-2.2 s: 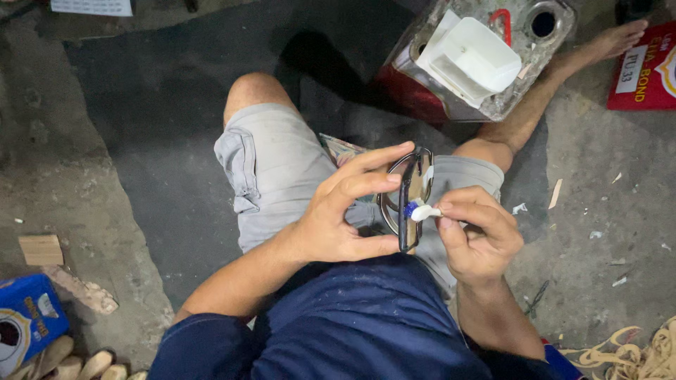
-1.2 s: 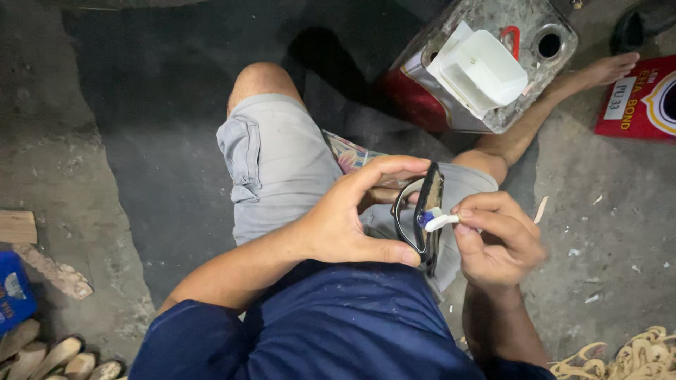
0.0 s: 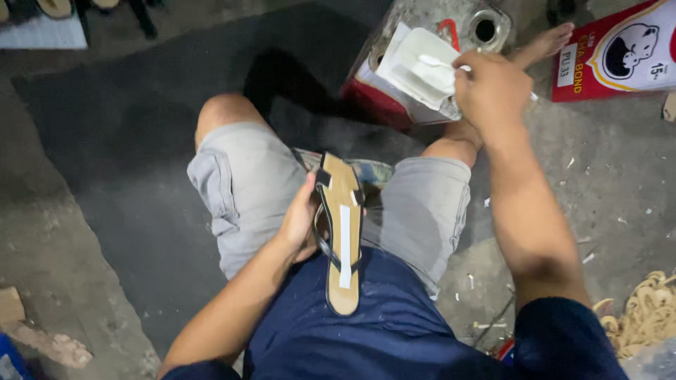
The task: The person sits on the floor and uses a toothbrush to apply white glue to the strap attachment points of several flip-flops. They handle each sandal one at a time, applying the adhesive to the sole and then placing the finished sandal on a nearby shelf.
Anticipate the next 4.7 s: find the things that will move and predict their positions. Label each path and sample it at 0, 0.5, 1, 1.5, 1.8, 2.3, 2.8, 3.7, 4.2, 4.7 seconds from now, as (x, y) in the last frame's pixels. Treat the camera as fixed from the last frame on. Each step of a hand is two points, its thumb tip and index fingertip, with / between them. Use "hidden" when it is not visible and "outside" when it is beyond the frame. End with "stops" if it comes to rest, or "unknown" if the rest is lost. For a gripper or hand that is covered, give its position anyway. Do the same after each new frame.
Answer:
black strappy sandal with tan underside: (342, 230) (341, 226) (371, 241) (367, 246) (366, 239) (360, 239) (362, 237) (337, 165) (338, 132) (337, 165)
white and blue toothbrush: (465, 69) (464, 131) (398, 195) (397, 189) (394, 214) (395, 207) (395, 229) (438, 225) (438, 151) (465, 78)
left hand: (309, 170)/(356, 183) (303, 170)/(338, 162) (345, 196)/(354, 155) (343, 203)/(350, 158) (336, 196)/(343, 154) (335, 198)/(341, 154) (328, 198)/(341, 154) (266, 155)/(292, 113) (310, 160)/(335, 129) (311, 171)/(343, 165)
right hand: (459, 73)/(459, 65) (467, 136)/(467, 129) (403, 198)/(407, 192) (407, 192)/(409, 186) (400, 213)/(403, 205) (404, 207)/(406, 201) (401, 223)/(403, 217) (389, 253)/(386, 229) (434, 163)/(436, 150) (461, 82)/(462, 74)

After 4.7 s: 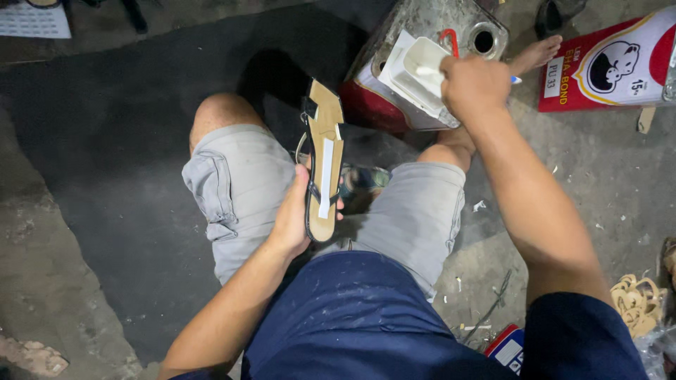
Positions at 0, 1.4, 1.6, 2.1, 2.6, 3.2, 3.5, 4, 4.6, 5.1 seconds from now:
black strappy sandal with tan underside: (324, 160) (351, 151) (341, 149) (334, 145) (318, 139) (336, 146) (327, 145) (324, 144) (338, 152) (382, 167)
white and blue toothbrush: (452, 74) (378, 194) (373, 205) (373, 212) (371, 235) (382, 223) (375, 225) (371, 231) (394, 268) (463, 206)
left hand: (298, 168)/(330, 161) (320, 202)/(339, 157) (314, 201)/(333, 147) (312, 215)/(324, 152) (299, 204)/(310, 141) (316, 211)/(325, 152) (309, 208)/(318, 146) (303, 201)/(313, 143) (314, 160)/(331, 142) (384, 194)/(370, 168)
right hand: (448, 78)/(449, 70) (384, 196)/(386, 187) (380, 207)/(382, 198) (379, 212)/(381, 203) (376, 231)/(378, 222) (390, 224)/(389, 214) (380, 226)/(383, 219) (375, 230)/(378, 222) (376, 210)/(393, 211) (419, 185)/(432, 177)

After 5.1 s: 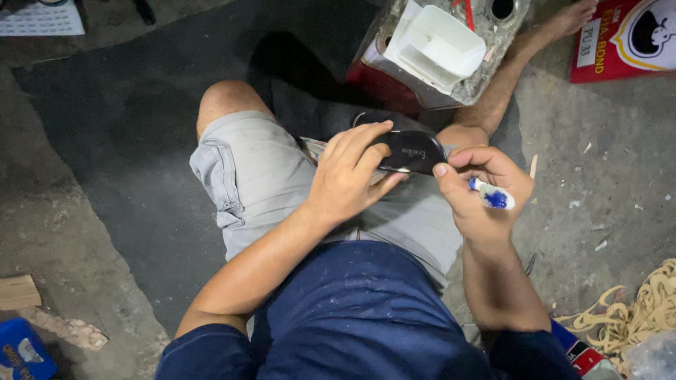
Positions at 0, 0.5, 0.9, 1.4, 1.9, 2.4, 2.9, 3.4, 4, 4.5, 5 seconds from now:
black strappy sandal with tan underside: (399, 149) (355, 144) (336, 137) (365, 142) (361, 148) (362, 153) (387, 186) (385, 190) (376, 213) (363, 218) (362, 221)
white and blue toothbrush: (488, 191) (470, 34) (494, 90) (393, 199) (391, 209) (393, 218) (406, 190) (416, 189) (440, 142) (428, 163) (416, 178)
left hand: (402, 178)/(386, 151) (364, 167)/(342, 142) (343, 166)/(317, 154) (358, 193)/(342, 195) (358, 192)/(344, 191) (359, 180)/(342, 173) (383, 218)/(365, 169) (382, 226)/(366, 148) (359, 215)/(381, 144) (353, 208)/(375, 142) (350, 206)/(377, 139)
right hand: (440, 168)/(454, 160) (465, 33)/(465, 27) (492, 89)/(497, 90) (401, 205)/(399, 194) (397, 210)/(399, 204) (401, 218)/(400, 209) (415, 194)/(417, 185) (424, 191)/(427, 184) (446, 149)/(452, 141) (439, 164)/(441, 158) (427, 178)/(430, 169)

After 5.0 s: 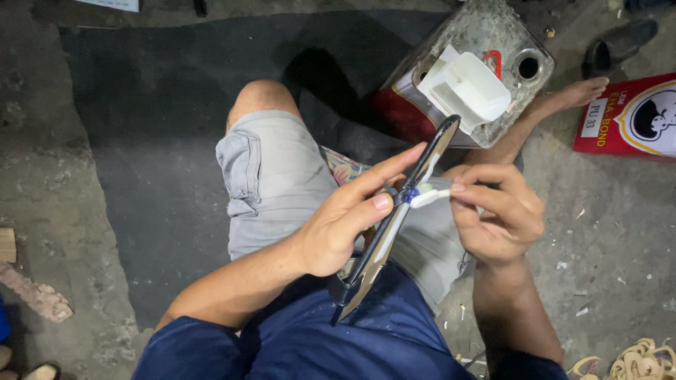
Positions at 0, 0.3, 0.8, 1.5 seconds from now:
black strappy sandal with tan underside: (394, 220) (392, 221) (370, 194) (373, 193)
white and blue toothbrush: (445, 193) (449, 186) (514, 95) (468, 167)
left hand: (388, 203)/(419, 150) (386, 201)/(417, 148) (357, 150)/(371, 138) (358, 154)/(374, 163)
right hand: (453, 195)/(460, 186) (457, 188)/(463, 181) (514, 101)/(514, 89) (474, 176)/(474, 161)

